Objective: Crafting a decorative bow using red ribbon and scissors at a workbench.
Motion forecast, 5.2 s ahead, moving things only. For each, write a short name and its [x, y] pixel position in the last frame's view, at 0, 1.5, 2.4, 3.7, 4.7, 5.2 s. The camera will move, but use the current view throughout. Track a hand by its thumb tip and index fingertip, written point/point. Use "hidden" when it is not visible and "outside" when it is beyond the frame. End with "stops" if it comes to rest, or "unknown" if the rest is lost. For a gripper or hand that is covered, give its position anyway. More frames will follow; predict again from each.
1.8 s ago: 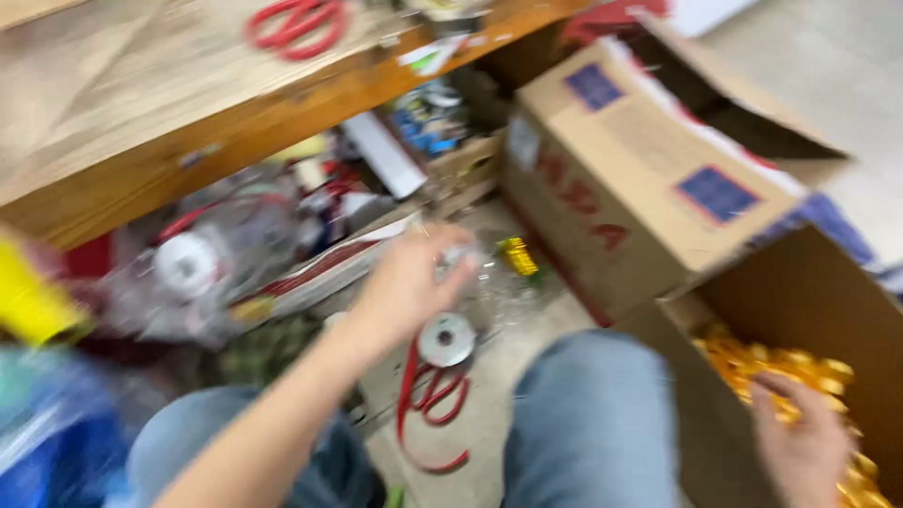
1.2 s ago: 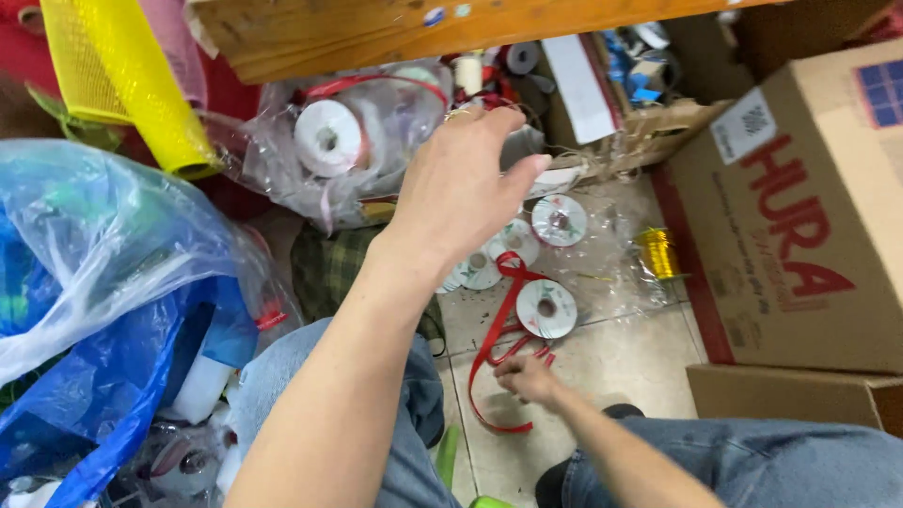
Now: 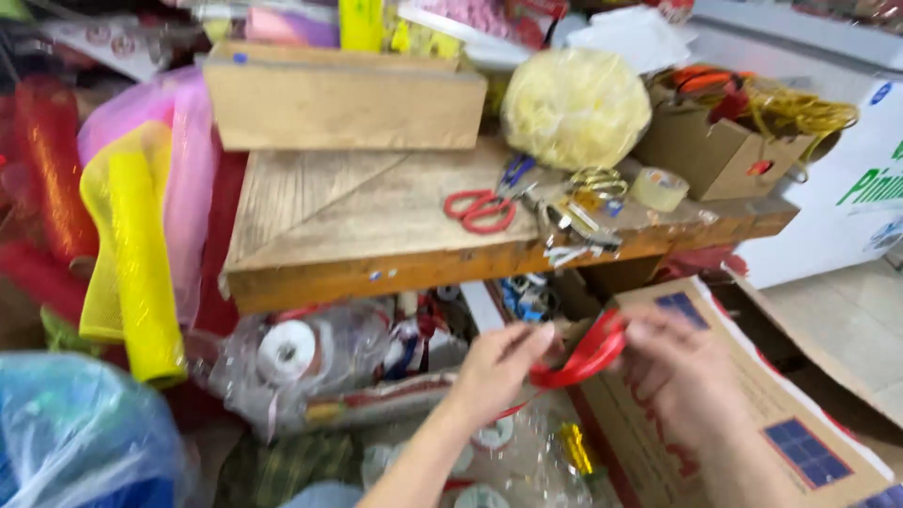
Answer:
red printed ribbon: [581, 356] [587, 374] [553, 362] [567, 366] stops
HURA cardboard box: [741, 395] [741, 395] [726, 412] stops
thin metal wire: hidden hidden hidden [767, 504] [634, 397] [575, 379]
left hand: [549, 333]/[561, 347] [567, 384]/[562, 384] [537, 360]/[536, 353] [544, 361]/[542, 356] [556, 369]/[555, 370] [559, 371]/[560, 367]
right hand: [627, 333]/[623, 319] [602, 371]/[592, 341] [851, 435]/[864, 426] outside/[772, 505] [646, 391]/[642, 379] [590, 389]/[584, 382]

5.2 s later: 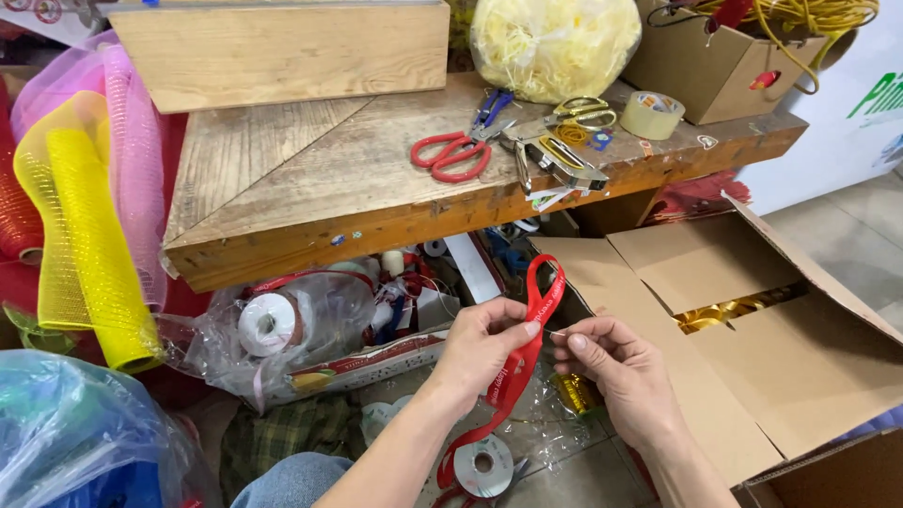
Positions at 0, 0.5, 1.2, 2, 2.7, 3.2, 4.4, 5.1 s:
red printed ribbon: [533, 327] [538, 332] [545, 329] [544, 330] [553, 338] [562, 337] [649, 370] [554, 432]
left hand: [537, 327]/[538, 323] [542, 330]/[542, 327] [537, 334]/[543, 331] [541, 330]/[540, 318] [551, 341]/[537, 318] [554, 336]/[538, 310] [533, 300]/[535, 289] [566, 358]/[584, 423]
right hand: [572, 343]/[566, 335] [575, 344]/[568, 338] [560, 353]/[557, 348] [570, 349]/[564, 338] [569, 348]/[564, 342] [572, 342]/[553, 321] [645, 363]/[631, 369] [536, 448]/[525, 447]

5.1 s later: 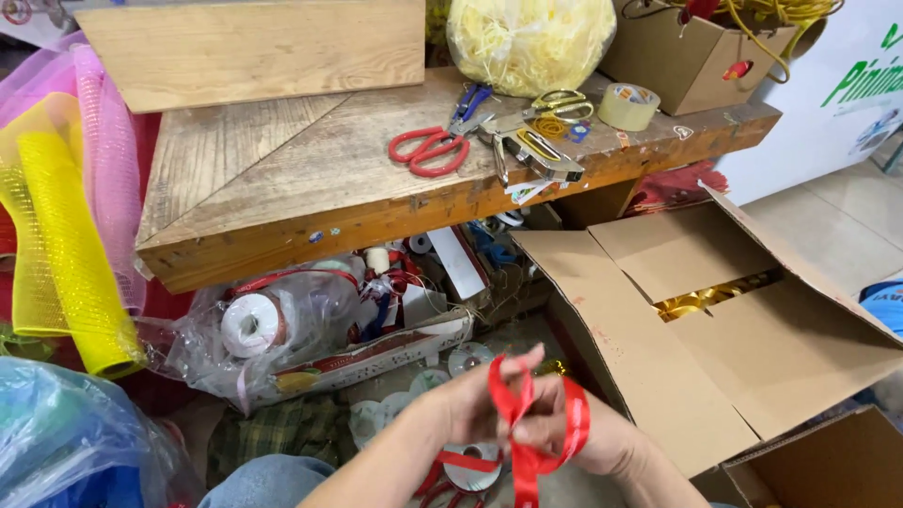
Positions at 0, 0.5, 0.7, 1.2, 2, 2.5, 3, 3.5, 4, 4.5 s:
red printed ribbon: [533, 421] [544, 344] [541, 348] [552, 345] [554, 344] [554, 345] [548, 345] [553, 346] [575, 347] [565, 348]
left hand: [544, 348]/[564, 411] [509, 306]/[520, 312] [515, 328]/[514, 319] [523, 348]/[529, 316] [535, 368]/[548, 318] [536, 369]/[547, 319] [538, 370]/[545, 311] [552, 381]/[555, 310] [533, 356]/[535, 354] [527, 344]/[520, 331]
right hand: [514, 436]/[505, 436] [553, 345]/[547, 336] [552, 344]/[544, 337] [563, 338]/[548, 328] [561, 334]/[552, 329] [558, 337]/[551, 333] [552, 342]/[544, 332] [550, 347]/[547, 343] [575, 348]/[566, 347] [568, 348]/[554, 341]

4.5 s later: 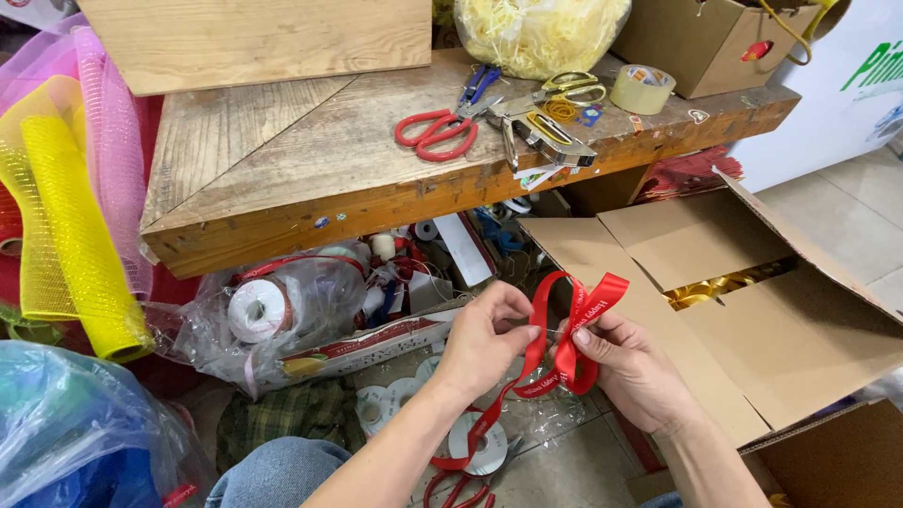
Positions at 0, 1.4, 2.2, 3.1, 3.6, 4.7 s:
red printed ribbon: [574, 334] [557, 331] [582, 312] [480, 464] [504, 460] [562, 337]
left hand: [536, 330]/[528, 318] [541, 344]/[541, 303] [550, 363]/[533, 290] [482, 297]/[473, 270] [574, 384]/[560, 428] [528, 336]/[534, 307]
right hand: [577, 335]/[563, 327] [545, 333]/[550, 334] [585, 301]/[584, 297] [470, 504]/[462, 499] [495, 477]/[491, 472] [564, 327]/[553, 316]

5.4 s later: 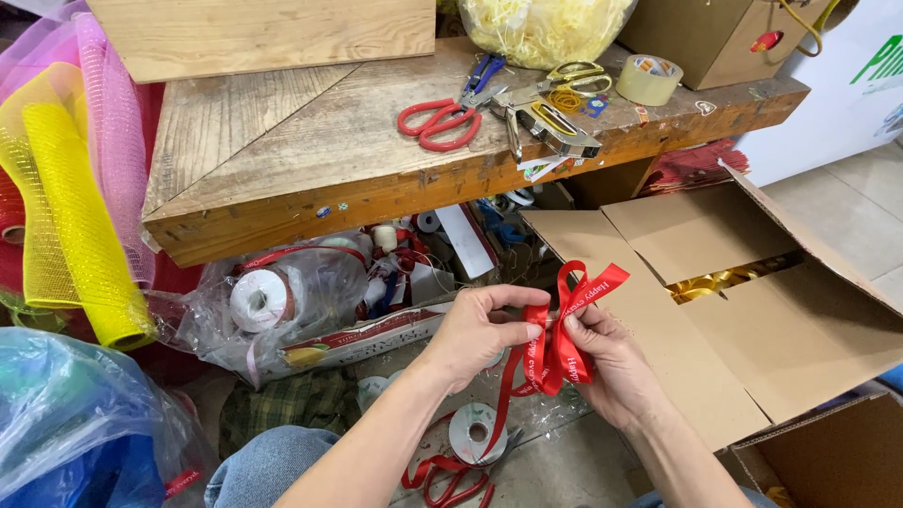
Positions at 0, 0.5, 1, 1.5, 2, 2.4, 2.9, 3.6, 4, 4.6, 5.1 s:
red printed ribbon: [562, 332] [561, 329] [592, 326] [591, 331] [584, 327] [574, 326] [573, 326] [702, 276] [516, 452] [551, 386] [557, 338]
left hand: [541, 334]/[550, 298] [541, 340]/[556, 299] [532, 340]/[534, 289] [533, 309]/[525, 295] [539, 332]/[553, 306] [539, 338]/[554, 305] [553, 342]/[561, 299] [556, 361]/[557, 322] [518, 296]/[523, 250] [557, 355]/[550, 393] [528, 302]/[513, 288]
right hand: [567, 320]/[562, 313] [553, 327]/[553, 326] [582, 328]/[574, 316] [583, 330]/[568, 326] [577, 328]/[566, 320] [559, 322]/[558, 318] [559, 325]/[547, 311] [697, 268]/[698, 269] [499, 487]/[512, 486] [529, 404]/[523, 410] [549, 329]/[550, 329]

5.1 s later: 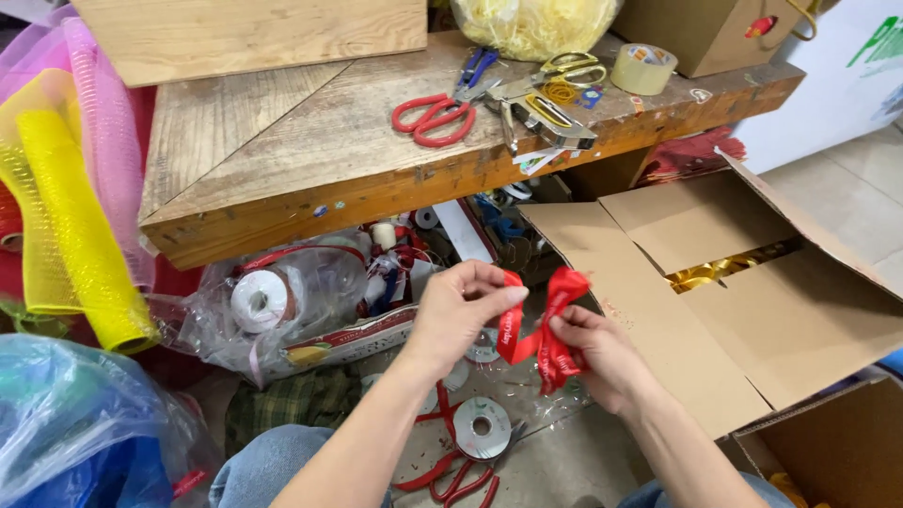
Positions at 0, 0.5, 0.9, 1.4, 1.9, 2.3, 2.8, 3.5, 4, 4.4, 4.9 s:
red printed ribbon: [555, 330] [565, 320] [567, 318] [566, 319] [558, 331] [576, 325] [582, 332] [571, 326] [559, 323] [567, 322] [572, 322]
left hand: [524, 295]/[509, 281] [524, 316]/[533, 291] [532, 321]/[541, 292] [532, 324]/[545, 289] [534, 340]/[560, 302] [515, 333]/[524, 285] [518, 308]/[504, 300] [528, 331]/[542, 301] [530, 332]/[546, 296] [541, 329]/[548, 288] [548, 336]/[559, 287]
right hand: [547, 321]/[548, 321] [563, 315]/[548, 310] [563, 313]/[550, 306] [562, 314]/[562, 312] [542, 331]/[537, 319] [567, 324]/[557, 319] [567, 336]/[554, 332] [564, 326]/[560, 321] [557, 332]/[547, 313] [562, 327]/[559, 307] [559, 327]/[551, 316]

